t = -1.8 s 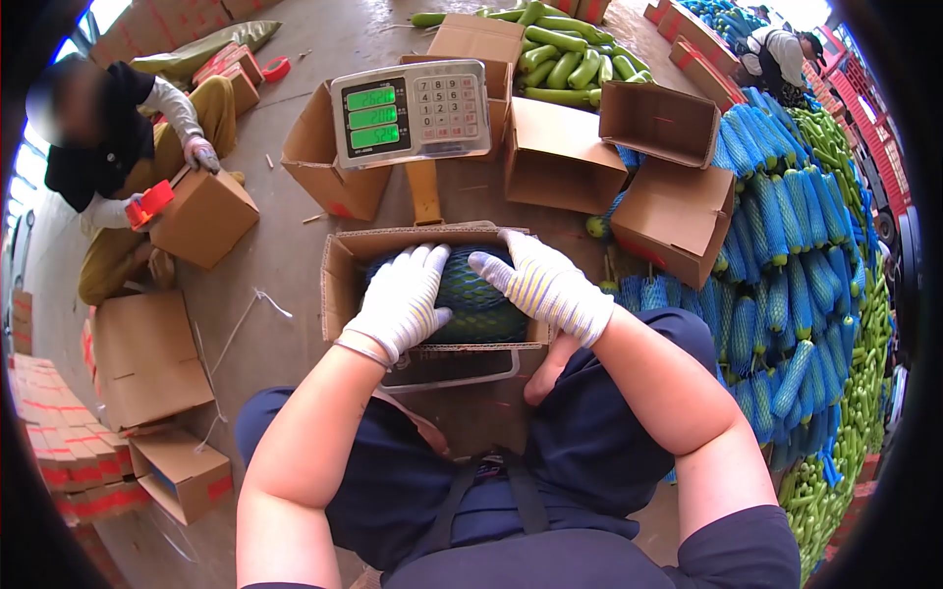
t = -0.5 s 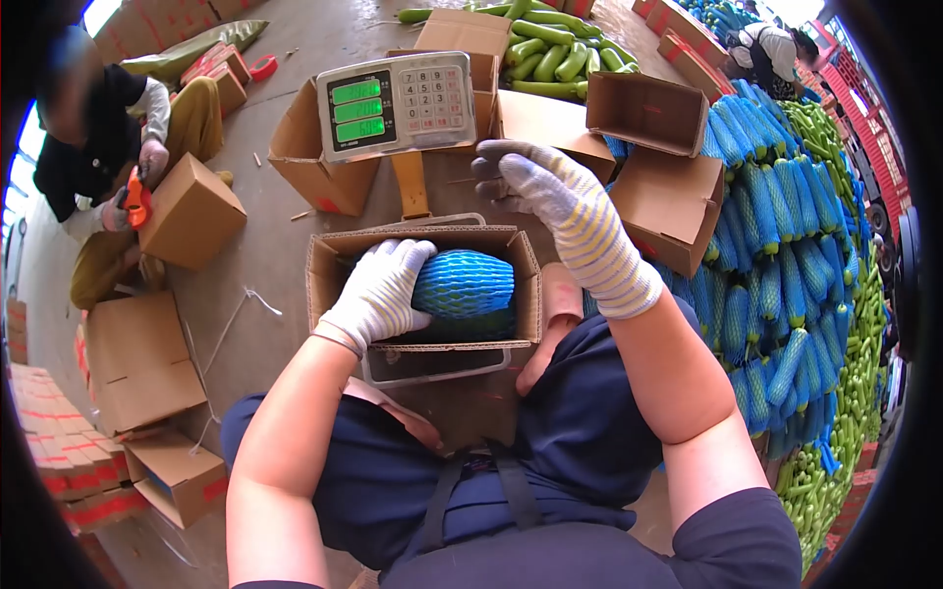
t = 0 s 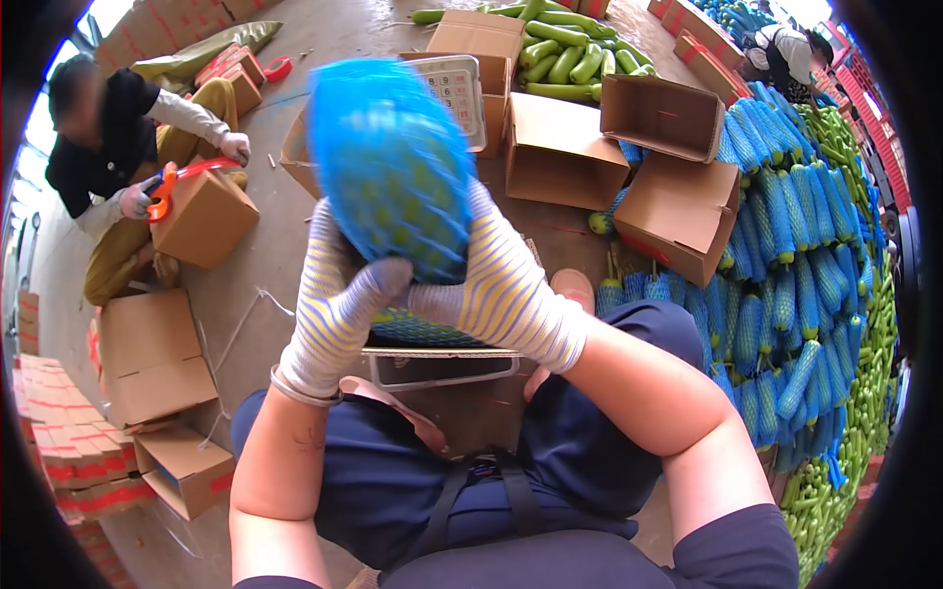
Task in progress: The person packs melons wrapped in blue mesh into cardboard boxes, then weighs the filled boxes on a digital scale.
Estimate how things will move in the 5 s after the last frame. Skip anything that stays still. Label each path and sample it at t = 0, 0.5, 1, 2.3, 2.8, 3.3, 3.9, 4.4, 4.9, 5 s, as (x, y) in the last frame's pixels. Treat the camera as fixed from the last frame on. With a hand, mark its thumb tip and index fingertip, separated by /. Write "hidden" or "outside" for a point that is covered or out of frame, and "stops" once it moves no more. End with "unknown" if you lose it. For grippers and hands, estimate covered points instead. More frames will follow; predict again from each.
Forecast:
cardboard box packed with melons: (435, 327) (435, 327) (435, 327) (435, 327) (435, 327) (435, 327) (415, 309) (261, 375) (264, 431) (264, 430)
melon wrapped in blue mesh: (392, 171) (385, 265) (399, 279) (428, 286) (428, 286) (428, 286) (415, 291) (259, 355) (252, 437) (254, 437)
melon wrapped in blue mesh: (420, 328) (449, 325) (455, 333) (449, 331) (449, 331) (449, 331) (446, 328) (307, 371) (288, 432) (286, 440)
left hand: (391, 255)/(357, 173) (408, 308)/(415, 290) (412, 327)/(412, 294) (399, 295)/(384, 285) (220, 410)/(222, 395) (287, 356)/(289, 336) (331, 324)/(330, 346) (227, 426)/(232, 429) (279, 488)/(293, 480) (282, 487)/(304, 480)
right hand: (390, 298)/(427, 156) (420, 309)/(401, 254) (435, 313)/(419, 259) (521, 249)/(540, 241) (163, 410)/(177, 371) (412, 126)/(381, 112) (524, 281)/(539, 280) (310, 300)/(310, 294) (197, 143)/(174, 138) (253, 235)/(229, 221)

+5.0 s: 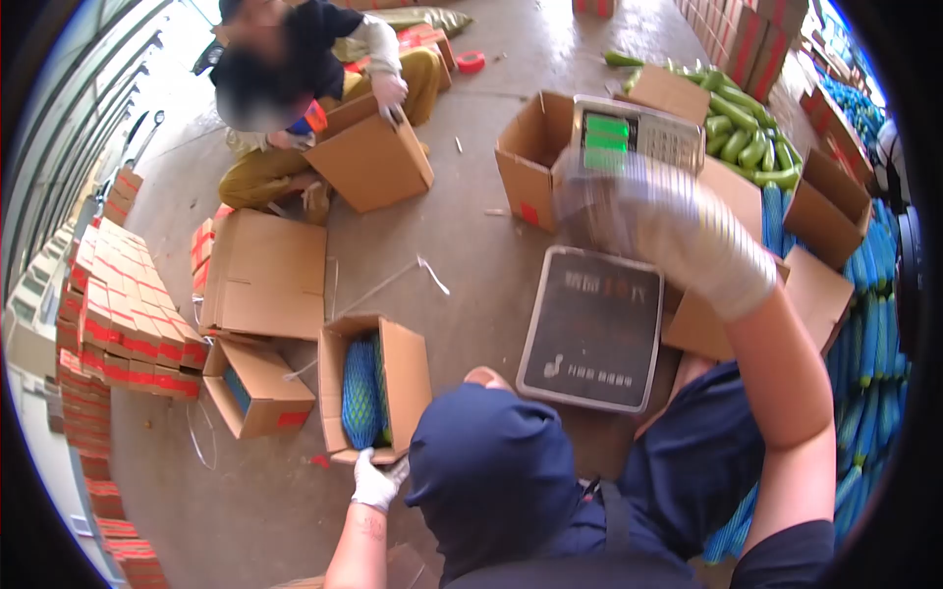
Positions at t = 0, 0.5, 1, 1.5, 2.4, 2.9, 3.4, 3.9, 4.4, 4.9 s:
cardboard box packed with melons: (374, 389) (374, 374) (330, 352) stops
melon wrapped in blue mesh: (361, 392) (367, 386) (303, 359) stops
melon wrapped in blue mesh: (383, 405) (389, 387) hidden hidden hidden hidden hidden hidden hidden hidden
empty cardboard box with red tape: (707, 324) (707, 324) (707, 324) (707, 324) (747, 294) (712, 279) (621, 315) stops
left hand: (368, 448)/(390, 449) (390, 427)/(407, 422) (302, 397)/(311, 390) (209, 254)/(212, 229) (640, 324)/(640, 281) (618, 294)/(612, 237) (360, 120)/(343, 92) (630, 332)/(604, 251) (636, 305)/(608, 236) (629, 320)/(622, 274)
right hand: (613, 213)/(574, 188) (642, 317)/(620, 292) (685, 302)/(670, 268) (777, 271)/(782, 243) (719, 268)/(718, 259) (757, 346)/(748, 336) (801, 236)/(786, 202) (743, 371)/(740, 328) (748, 354)/(745, 308) (734, 352)/(729, 302)

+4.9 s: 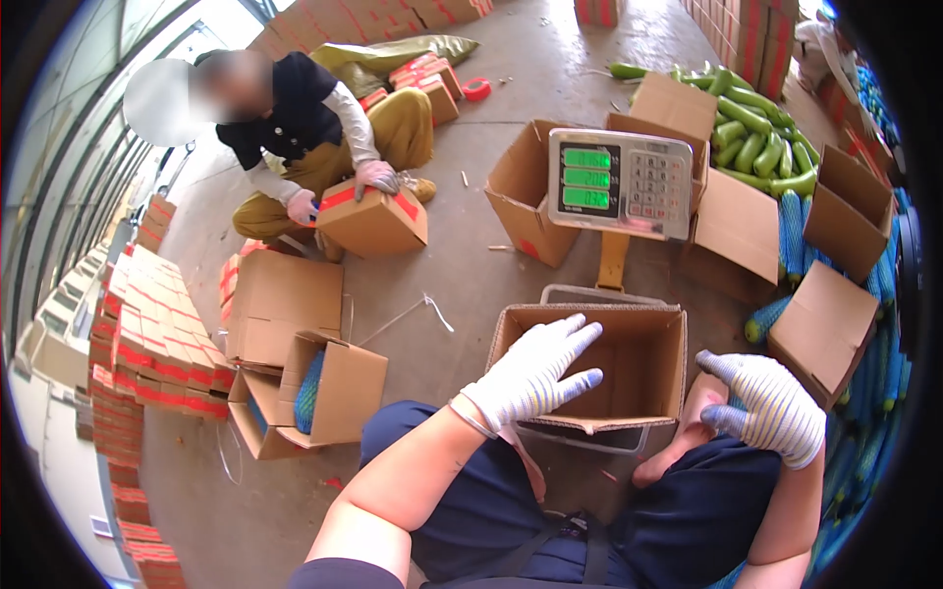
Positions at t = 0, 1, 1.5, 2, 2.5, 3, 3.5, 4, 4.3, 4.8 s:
left hand: (593, 378)/(593, 326) (585, 384)/(581, 333) (582, 389)/(582, 340) (580, 383)/(579, 334) (577, 358)/(558, 294) (580, 394)/(582, 349) (583, 411)/(589, 347) (588, 414)/(595, 335) (583, 409)/(586, 333) (582, 404)/(583, 336)
right hand: (707, 417)/(708, 359) (690, 424)/(693, 365) (691, 425)/(695, 369) (694, 426)/(697, 370) (699, 431)/(702, 374) (711, 436)/(717, 381) (715, 434)/(719, 382) (706, 433)/(709, 375) stops

